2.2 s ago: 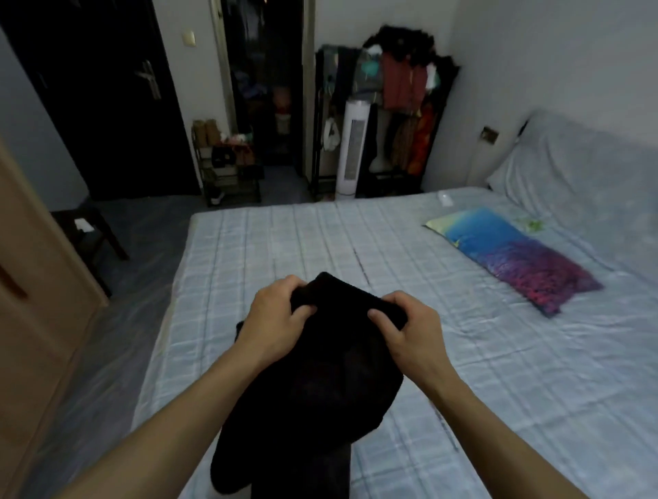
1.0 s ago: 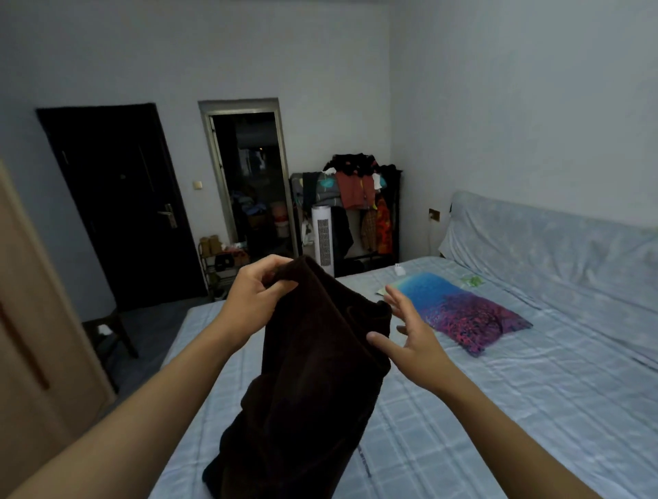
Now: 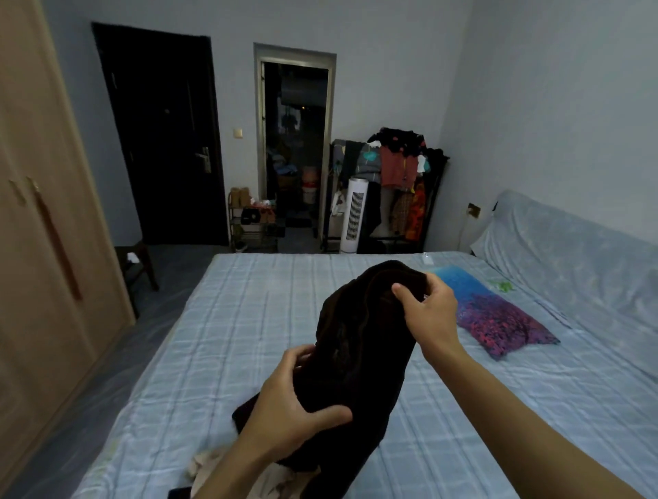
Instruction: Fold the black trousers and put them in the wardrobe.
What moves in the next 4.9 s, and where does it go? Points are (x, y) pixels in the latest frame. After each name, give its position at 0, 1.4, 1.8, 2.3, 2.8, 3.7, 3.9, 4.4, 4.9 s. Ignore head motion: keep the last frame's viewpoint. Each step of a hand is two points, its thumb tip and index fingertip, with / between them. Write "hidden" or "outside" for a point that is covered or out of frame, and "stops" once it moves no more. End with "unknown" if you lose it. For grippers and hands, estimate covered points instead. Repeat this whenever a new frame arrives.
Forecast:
black trousers: (350, 381) (401, 175) (412, 279) (413, 328) (403, 361) (322, 388) (306, 396) (322, 406) (396, 407)
left hand: (351, 417)/(325, 351) outside (308, 151)/(315, 144) (327, 232)/(329, 225) (323, 250)/(324, 256) (340, 298)/(349, 294) (316, 306)/(323, 304) (281, 283)/(289, 281) (418, 345)/(405, 346)
right hand: (396, 283)/(401, 281) outside (527, 163)/(516, 157) (505, 240)/(496, 237) (484, 276)/(482, 271) (352, 355)/(328, 306) (342, 362)/(329, 339) (351, 334)/(356, 331) (380, 292)/(389, 296)

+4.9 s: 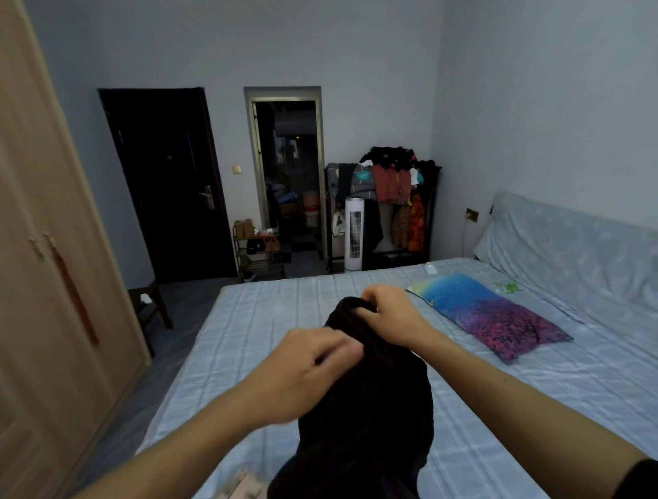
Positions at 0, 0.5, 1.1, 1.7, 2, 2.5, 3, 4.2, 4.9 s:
black trousers: (365, 412) (393, 415) (371, 398) (371, 360) (389, 330) (387, 207) (404, 249) (329, 208) (392, 426)
left hand: (363, 350)/(363, 353) (374, 360)/(386, 335) (347, 307)/(338, 305) (344, 276)/(342, 251) (357, 285)/(352, 238) (361, 69)/(351, 30) (369, 139)/(357, 104) (312, 114)/(300, 97) (358, 429)/(349, 402)
right hand: (353, 307)/(362, 309) (368, 323)/(374, 320) (398, 365)/(392, 308) (401, 302)/(400, 281) (411, 255)/(406, 241) (460, 61)/(444, 54) (466, 135)/(448, 132) (374, 125)/(375, 109) (435, 409)/(424, 384)

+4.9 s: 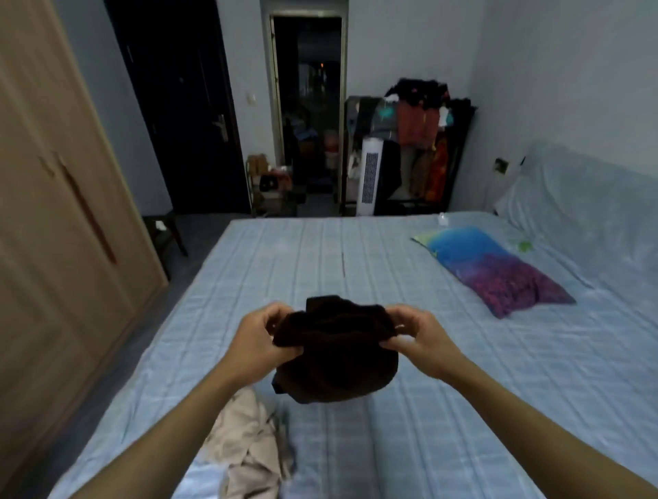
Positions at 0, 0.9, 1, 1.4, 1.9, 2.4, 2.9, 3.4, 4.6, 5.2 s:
black trousers: (335, 352) (336, 378) (330, 367) (323, 333) (326, 309) (326, 331) (332, 327) (333, 333) (332, 358) (332, 360)
left hand: (301, 350)/(296, 326) (308, 382)/(309, 359) (304, 362)/(301, 344) (300, 307)/(295, 303) (307, 293)/(303, 288) (314, 321)/(305, 324) (321, 319)/(314, 314) (329, 331)/(326, 320) (319, 373)/(316, 361) (306, 430)/(320, 394)
right hand: (381, 343)/(375, 318) (378, 383)/(372, 368) (367, 365)/(363, 352) (347, 303)/(347, 303) (340, 283)/(340, 282) (337, 313)/(342, 321) (343, 315)/(349, 312) (337, 330)/(342, 316) (340, 377)/(345, 359) (366, 425)/(354, 394)

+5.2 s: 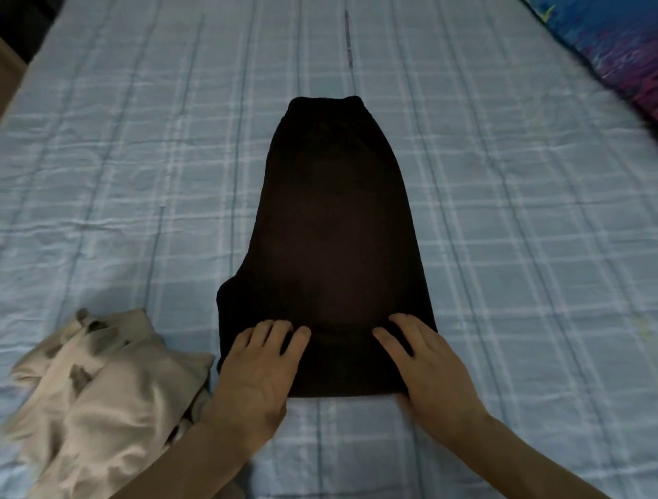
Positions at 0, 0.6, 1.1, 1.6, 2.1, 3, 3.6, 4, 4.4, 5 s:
black trousers: (329, 262) (329, 131) (323, 165) (310, 147) (318, 157) (317, 154) (302, 177) hidden hidden hidden
left hand: (274, 420)/(302, 342) (266, 84)/(269, 47) (335, 117)/(324, 97) (321, 120)/(319, 96) (325, 128)/(318, 103) (308, 215)/(317, 155) (288, 233)/(304, 178) unknown
right hand: (402, 398)/(378, 336) (386, 95)/(412, 50) (360, 104)/(363, 96) (323, 119)/(329, 97) (332, 128)/(334, 106) (344, 218)/(340, 151) (361, 252)/(348, 175) (360, 487)/(254, 121) unknown

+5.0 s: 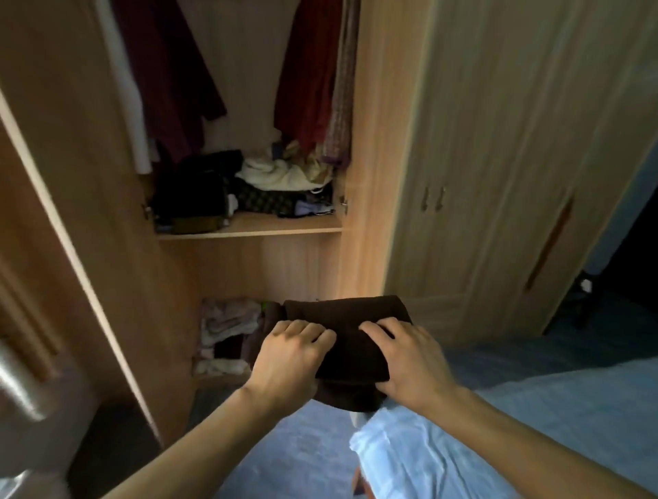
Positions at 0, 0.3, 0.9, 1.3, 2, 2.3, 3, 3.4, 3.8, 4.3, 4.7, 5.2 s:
black trousers: (334, 348) (249, 327) (236, 281) (234, 272) (222, 290) (226, 316) (231, 330) (232, 312) (233, 333) stops
left hand: (307, 385)/(332, 349) (218, 363)/(240, 333) (223, 297)/(231, 287) (229, 287)/(229, 273) (215, 301)/(218, 291) (220, 340)/(224, 322) (225, 346)/(228, 330) (228, 325)/(227, 319) (236, 349)/(232, 341) (232, 336)/(229, 327) (235, 333)/(231, 324) (232, 291)/(228, 293)
right hand: (378, 398)/(368, 332) (293, 364)/(279, 308) (270, 308)/(257, 274) (262, 296)/(252, 269) (242, 306)/(234, 285) (246, 332)/(238, 311) (246, 342)/(240, 322) (244, 330)/(242, 312) (237, 345)/(240, 336) (236, 336)/(237, 325) (237, 333)/(237, 319) (241, 292)/(241, 279)

